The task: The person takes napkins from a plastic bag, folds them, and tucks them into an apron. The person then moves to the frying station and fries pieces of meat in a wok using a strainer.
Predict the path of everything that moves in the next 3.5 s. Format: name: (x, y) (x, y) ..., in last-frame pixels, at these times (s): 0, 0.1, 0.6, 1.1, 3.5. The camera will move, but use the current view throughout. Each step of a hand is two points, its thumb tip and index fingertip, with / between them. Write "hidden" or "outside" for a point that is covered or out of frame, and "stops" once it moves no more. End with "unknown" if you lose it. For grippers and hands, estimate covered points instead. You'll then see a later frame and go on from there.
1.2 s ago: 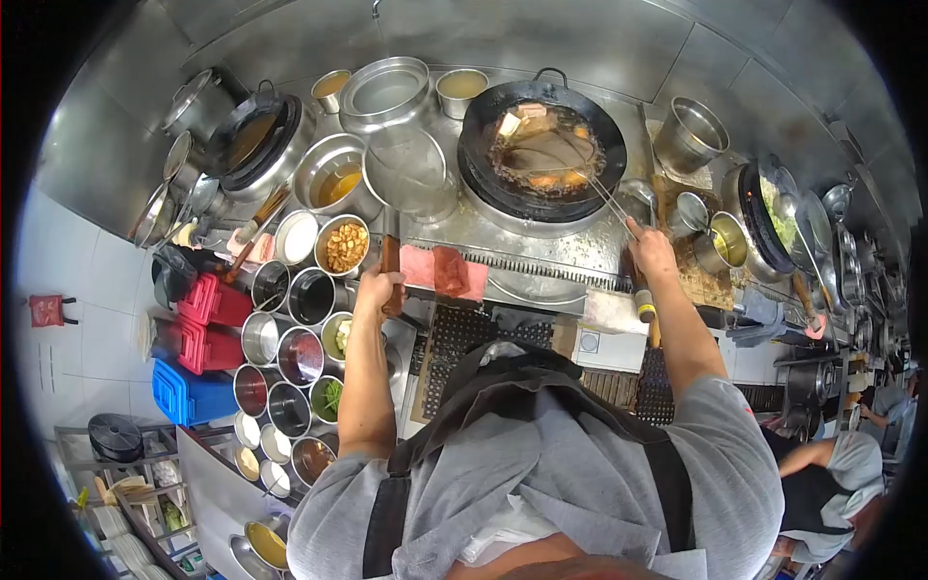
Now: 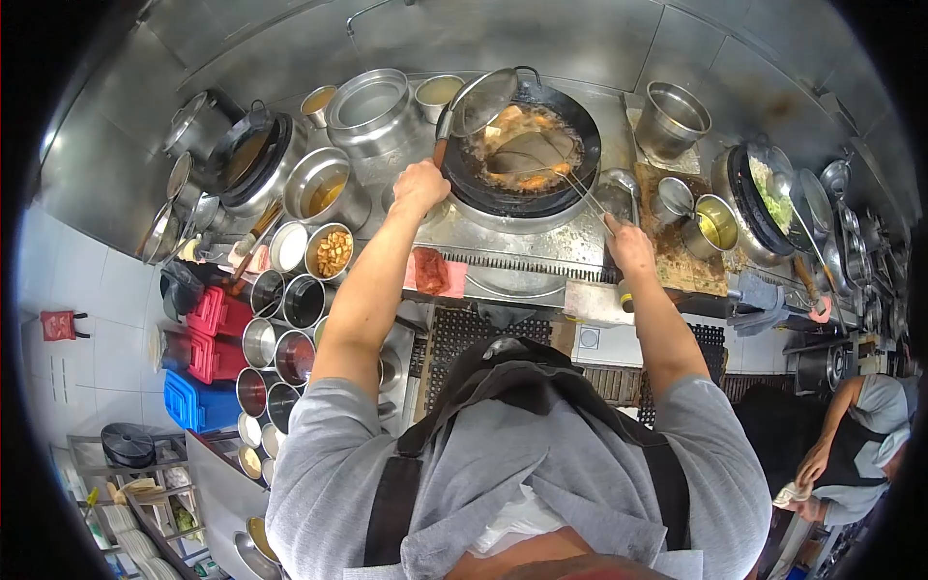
round mesh strainer with short wooden handle: (483, 104) (479, 110) (422, 98) (365, 188) (368, 240)
long-handled wire skimmer: (531, 155) (530, 158) (547, 124) (506, 121) hidden
left hand: (435, 182)/(427, 172) (428, 185)/(420, 175) (382, 215)/(377, 204) (369, 294)/(365, 290) (464, 485)/(467, 485)
right hand: (616, 238)/(609, 215) (627, 238)/(619, 215) (637, 220)/(630, 196) (595, 185)/(588, 164) (422, 315)/(420, 311)

